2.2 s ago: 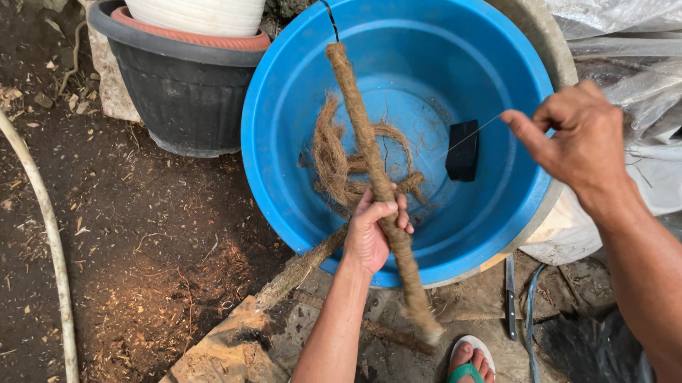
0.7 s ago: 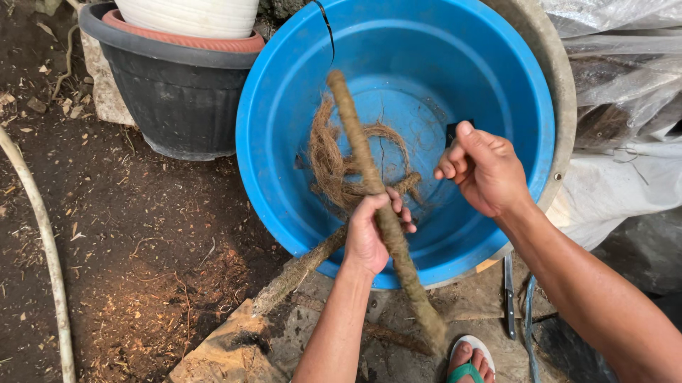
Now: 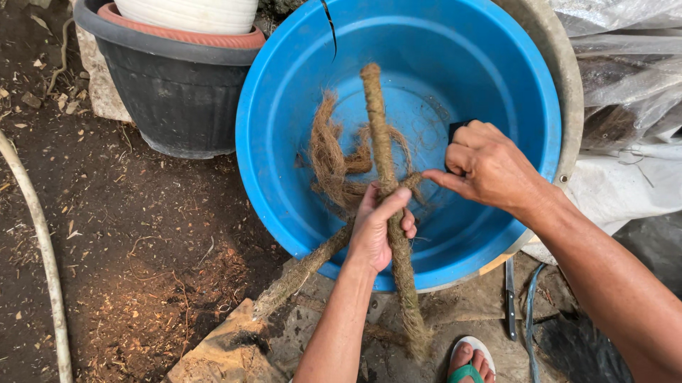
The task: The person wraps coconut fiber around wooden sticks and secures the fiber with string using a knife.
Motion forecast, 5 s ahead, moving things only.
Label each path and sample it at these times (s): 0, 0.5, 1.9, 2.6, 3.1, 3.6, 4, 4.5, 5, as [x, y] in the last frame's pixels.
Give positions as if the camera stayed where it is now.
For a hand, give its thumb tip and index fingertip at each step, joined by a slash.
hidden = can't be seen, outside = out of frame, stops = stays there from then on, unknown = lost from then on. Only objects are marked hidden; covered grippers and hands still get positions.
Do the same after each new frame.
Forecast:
thick fiber-wrapped stick: [391, 207] [394, 217] [398, 213] [397, 215] [389, 222] [400, 216] [396, 213] [390, 208] [394, 200]
thin string: hidden hidden hidden hidden hidden hidden hidden [451, 120] [451, 104]
left hand: [400, 194]/[396, 186] [402, 188]/[396, 183] [407, 195]/[397, 182] [395, 188]/[405, 179] [390, 178]/[396, 165] [388, 170]/[402, 164] [400, 159]/[399, 153] [387, 150]/[399, 145] [398, 136]/[404, 138]
right hand: [430, 180]/[464, 174] [469, 126]/[484, 149] [475, 128]/[473, 149] [434, 169]/[466, 163] [454, 120]/[484, 143] [440, 135]/[443, 111] [439, 143]/[470, 146] [477, 100]/[502, 127] [455, 116]/[475, 78]

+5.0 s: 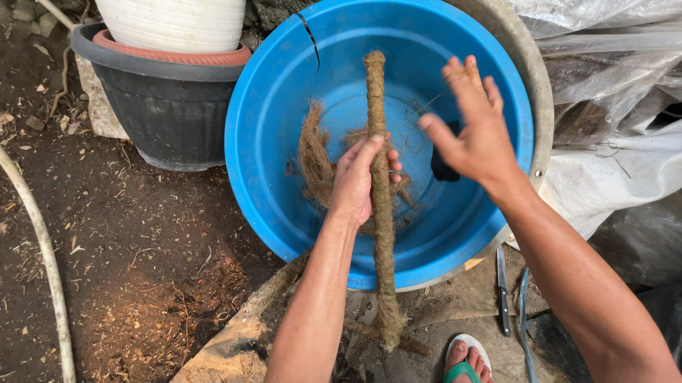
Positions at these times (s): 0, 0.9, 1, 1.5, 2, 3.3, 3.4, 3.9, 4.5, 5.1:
thick fiber-wrapped stick: [382, 200] [376, 211] [378, 204] [372, 203] [361, 202] [358, 193] [360, 198] [375, 189] [375, 189] [350, 203]
thin string: [428, 104] [418, 110] [417, 110] [412, 113] [435, 98] [444, 102] [447, 101] [419, 111] [442, 90] [442, 110]
left hand: [381, 137]/[388, 140] [386, 144]/[387, 136] [382, 142]/[390, 134] [374, 126]/[386, 129] [384, 133]/[385, 131] [389, 114]/[392, 116] [387, 116]/[394, 117] [403, 114]/[403, 115] [423, 128]/[409, 120] [422, 163]/[418, 158]
right hand: [432, 115]/[449, 78] [407, 146]/[427, 137] [413, 132]/[437, 131] [431, 107]/[459, 108] [466, 80]/[491, 97] [494, 86]/[505, 112] [514, 72]/[509, 95] [429, 122]/[453, 124] [495, 86]/[479, 73] [442, 125]/[438, 123]

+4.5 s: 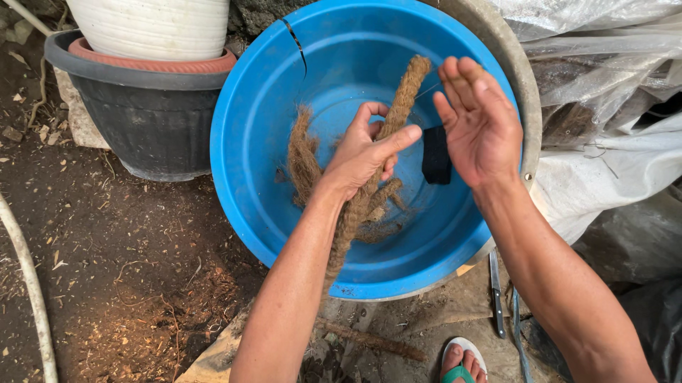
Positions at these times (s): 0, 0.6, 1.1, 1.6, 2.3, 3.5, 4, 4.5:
thick fiber-wrapped stick: [364, 191] [339, 206] [310, 190] [258, 200] [168, 200] [174, 202] [189, 230] [188, 236]
thin string: [427, 90] [428, 110] [429, 123] [443, 107] [448, 114] hidden hidden hidden
left hand: [410, 129]/[396, 121] [410, 165]/[407, 159] [367, 147]/[369, 139] [342, 166]/[337, 146] [282, 176]/[278, 149] [293, 181]/[291, 153] [305, 200]/[303, 171] [297, 198]/[290, 168]
right hand: [480, 84]/[463, 72] [429, 125]/[426, 123] [442, 130]/[455, 131] [499, 81]/[512, 94] [579, 78]/[582, 93] [564, 104]/[569, 107] unknown

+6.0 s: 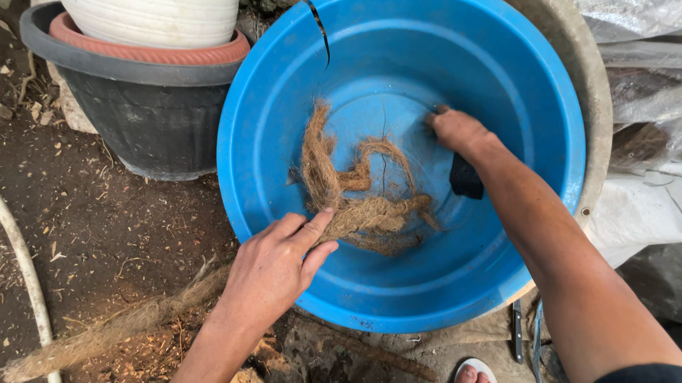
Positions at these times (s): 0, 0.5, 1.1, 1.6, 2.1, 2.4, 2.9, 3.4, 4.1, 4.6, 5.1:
thick fiber-wrapped stick: [202, 290] [201, 292] [198, 294] [196, 295] [197, 293] [197, 292] [206, 281] [342, 185] [409, 232] [437, 243] [427, 237]
small tuft of coconut fiber: [432, 119] [421, 51] [414, 117] [415, 118] [416, 120] [416, 123] [420, 101] hidden hidden [469, 196] [458, 175]
left hand: [334, 249]/[328, 213] [330, 246]/[324, 209] [328, 249]/[323, 210] [327, 250]/[323, 210] [327, 248]/[321, 209] [328, 246]/[322, 208] [349, 233]/[346, 201] [407, 228]/[405, 207] [390, 194]/[372, 176] [465, 234]/[437, 195] [444, 230]/[409, 185]
right hand: [442, 145]/[428, 127] [433, 61]/[431, 56] [411, 138]/[409, 101] [437, 104]/[436, 101] [429, 120]/[412, 99] [421, 137]/[411, 126] [417, 125]/[416, 109] [481, 224]/[476, 205] [484, 239]/[483, 194] [471, 210]/[452, 189] [455, 181]/[441, 172]

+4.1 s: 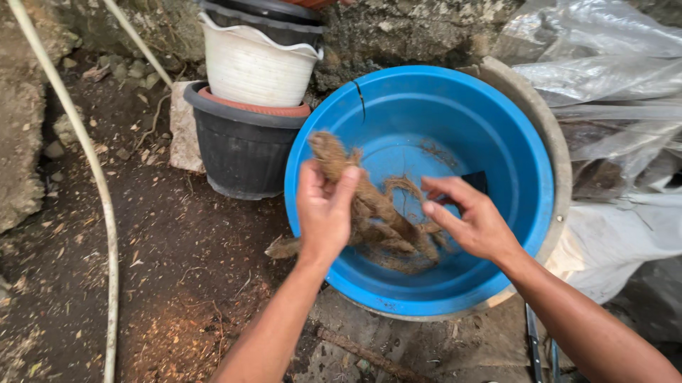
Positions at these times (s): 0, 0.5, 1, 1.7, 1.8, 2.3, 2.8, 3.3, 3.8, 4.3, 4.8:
thick fiber-wrapped stick: [368, 197] [385, 200] [381, 202] [380, 194] [380, 194] [367, 199] [347, 207] [329, 213] [348, 196] stops
small tuft of coconut fiber: hidden [398, 165] [395, 158] [408, 153] [408, 154] [409, 174] [400, 185] [381, 224] [368, 202] [378, 208] [379, 206]
left hand: [353, 170]/[342, 162] [400, 192]/[383, 170] [390, 194]/[367, 168] [378, 177]/[373, 157] [380, 175]/[372, 156] [354, 178]/[360, 162] [312, 187]/[328, 166] [290, 189]/[310, 178] [347, 199]/[334, 173] [372, 206]/[366, 195] [373, 206]/[364, 205]
right hand: [427, 212]/[425, 183] [399, 173]/[390, 165] [393, 161]/[387, 159] [403, 150]/[394, 150] [404, 149]/[395, 151] [423, 164]/[415, 169] [416, 175]/[410, 180] [406, 218]/[421, 181] [364, 213]/[361, 201] [388, 193]/[380, 200] [384, 204]/[377, 202]

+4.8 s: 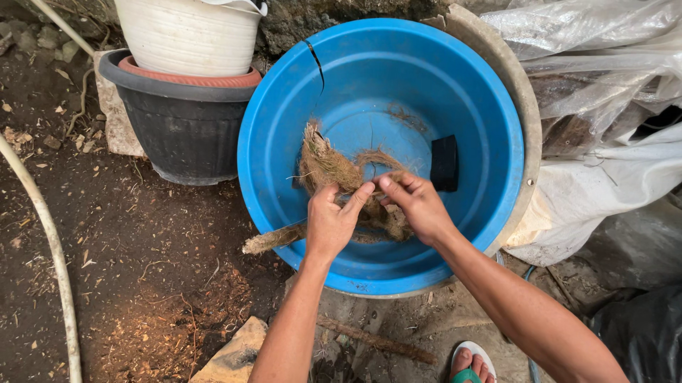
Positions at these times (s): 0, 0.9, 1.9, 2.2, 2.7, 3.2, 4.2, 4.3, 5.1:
thick fiber-wrapped stick: [345, 179] [384, 161] [403, 161] [436, 145] [508, 135] [529, 141] [387, 150] [380, 153] [362, 174]
thinner fiber-wrapped stick: [305, 229] [305, 229] [305, 229] [305, 229] [349, 217] [304, 172] [294, 160] stops
thin string: hidden [314, 180] [308, 172] [255, 182] hidden hidden hidden hidden hidden
left hand: [371, 186]/[362, 185] [271, 193]/[270, 194] [239, 188]/[247, 201] [225, 192]/[237, 199] [292, 240]/[283, 220] [223, 198]/[222, 181] [237, 186]/[222, 128] [270, 183]/[254, 135] [365, 183]/[365, 178]
right hand: [382, 183]/[375, 182] [391, 186]/[383, 168] [393, 183]/[400, 137] [432, 161]/[418, 139] [502, 139]/[488, 109] [533, 139]/[517, 106] [385, 166]/[388, 141] [378, 168]/[381, 148] [386, 166]/[380, 167]

